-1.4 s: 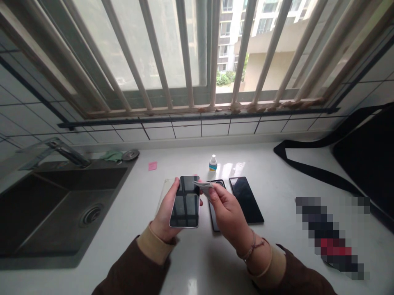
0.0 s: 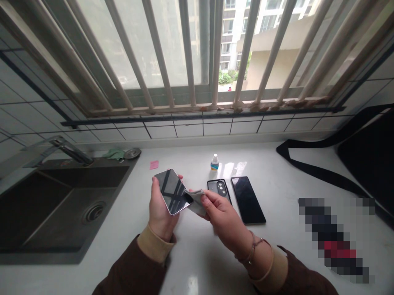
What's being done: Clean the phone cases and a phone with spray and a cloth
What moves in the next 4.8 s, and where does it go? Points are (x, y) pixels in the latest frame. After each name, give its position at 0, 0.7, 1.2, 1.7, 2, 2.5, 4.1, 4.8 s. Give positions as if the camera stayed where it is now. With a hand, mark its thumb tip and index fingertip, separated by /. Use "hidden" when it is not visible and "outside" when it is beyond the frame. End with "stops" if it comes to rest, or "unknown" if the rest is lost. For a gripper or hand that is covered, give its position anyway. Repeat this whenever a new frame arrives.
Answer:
black smartphone with silver edges: (173, 192) (167, 190) (162, 189) (161, 188) (178, 195) (197, 224) (193, 225) (192, 217)
gray cleaning cloth: (196, 202) (197, 205) (197, 210) (193, 232) (214, 185) (206, 191) (203, 190) (195, 200)
right hand: (201, 196)/(189, 193) (197, 197)/(190, 198) (198, 198)/(194, 203) (191, 214)/(187, 224) (215, 182)/(209, 182) (212, 194)/(200, 185) (207, 194)/(198, 191) (204, 202)/(191, 198)

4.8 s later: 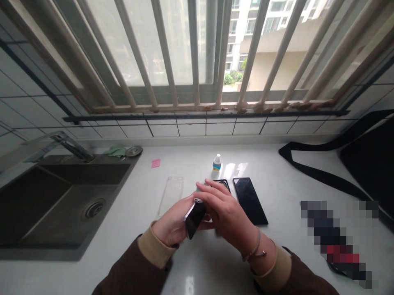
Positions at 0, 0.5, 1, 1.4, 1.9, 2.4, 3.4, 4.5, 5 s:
black smartphone with silver edges: (195, 217) (202, 187) (185, 187) (175, 186) (176, 183) (177, 185) (169, 195) (175, 193) (177, 192)
gray cleaning cloth: (198, 199) (189, 215) (187, 211) (200, 193) (196, 215) (192, 222) (191, 221) (203, 211) (201, 210)
left hand: (208, 194)/(212, 194) (199, 183)/(206, 192) (184, 178)/(193, 178) (174, 174)/(184, 170) (176, 176)/(184, 173) (177, 176)/(187, 176) (173, 191)/(173, 189) unknown
right hand: (208, 202)/(194, 197) (195, 224)/(183, 229) (197, 219)/(187, 223) (205, 204)/(195, 202) (199, 207)/(195, 206) (196, 219)/(193, 207) (197, 216)/(193, 207) (208, 209)/(202, 201) (208, 210)/(202, 203)

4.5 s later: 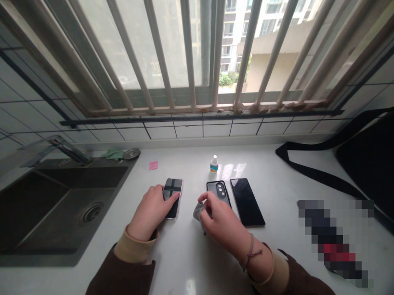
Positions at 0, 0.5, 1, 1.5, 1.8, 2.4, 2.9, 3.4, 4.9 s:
gray cleaning cloth: (199, 213) (198, 212) (195, 213) (214, 201) (207, 201) (207, 193) (218, 183) (221, 181) (196, 206)
translucent phone case with black rim: (219, 193) (219, 193) (219, 193) (219, 193) (219, 193) (219, 193) (212, 210) (205, 199) (200, 192)
right hand: (204, 211)/(199, 203) (204, 212)/(199, 205) (201, 217)/(194, 210) (214, 193)/(214, 183) (211, 194)/(211, 186) (210, 187)/(208, 193) (224, 180)/(218, 179) (228, 177)/(222, 173) (204, 208)/(192, 205)

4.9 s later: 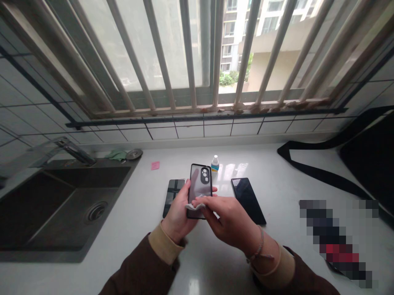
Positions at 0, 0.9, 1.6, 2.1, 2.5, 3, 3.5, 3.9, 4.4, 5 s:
gray cleaning cloth: (196, 205) (207, 192) (215, 189) (206, 191) (194, 210) (193, 215) (214, 189) (204, 190) (194, 207) (190, 222)
translucent phone case with black rim: (200, 191) (206, 205) (203, 199) (205, 204) (200, 194) (197, 192) (198, 196) (203, 208) stops
left hand: (193, 180)/(211, 180) (202, 186)/(217, 186) (197, 182)/(215, 185) (201, 185)/(216, 185) (196, 183)/(211, 184) (193, 181)/(211, 185) (194, 181)/(211, 185) (202, 187)/(216, 192) (202, 188)/(212, 193) (202, 190)/(209, 191)
right hand: (204, 207)/(192, 204) (211, 196)/(198, 191) (219, 184)/(211, 184) (212, 197)/(200, 191) (202, 215)/(191, 217) (201, 220)/(192, 221) (220, 186)/(213, 187) (210, 196)/(200, 191) (198, 209)/(189, 211) (194, 221)/(188, 229)

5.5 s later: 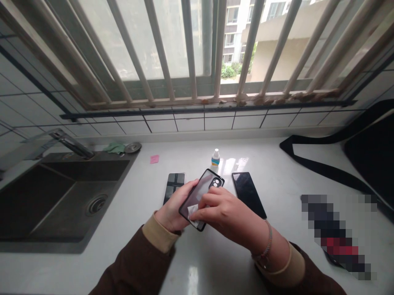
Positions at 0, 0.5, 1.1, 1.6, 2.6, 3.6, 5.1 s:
gray cleaning cloth: (193, 213) (190, 211) (194, 205) (232, 168) (227, 169) (222, 172) (217, 181)
translucent phone case with black rim: (202, 198) (204, 199) (202, 196) (203, 200) (204, 202) (204, 202) (188, 178)
left hand: (201, 182)/(209, 184) (203, 182)/(209, 186) (200, 181)/(212, 183) (201, 180)/(220, 192) (203, 181)/(220, 195) (201, 180)/(221, 195) (177, 171)/(192, 167)
right hand: (200, 212)/(191, 220) (198, 210)/(188, 214) (201, 208)/(191, 211) (233, 170)/(227, 167) (231, 175)/(224, 168) (227, 177)/(218, 170) (220, 180)/(212, 177)

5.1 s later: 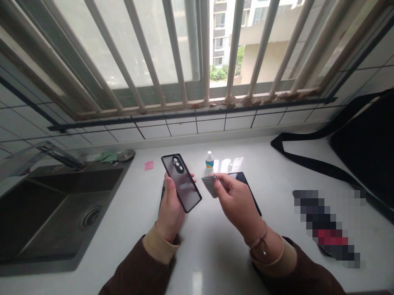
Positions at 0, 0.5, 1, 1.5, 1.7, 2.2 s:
gray cleaning cloth: (210, 184) (211, 183) hidden hidden hidden (219, 172)
translucent phone case with black rim: (182, 183) (201, 194) (216, 192) (215, 195) (209, 189) (203, 185)
left hand: (170, 177)/(185, 172) (215, 206)/(200, 177) (213, 203)/(211, 191) (212, 209)/(211, 179) (208, 203)/(207, 175) (203, 199)/(203, 173)

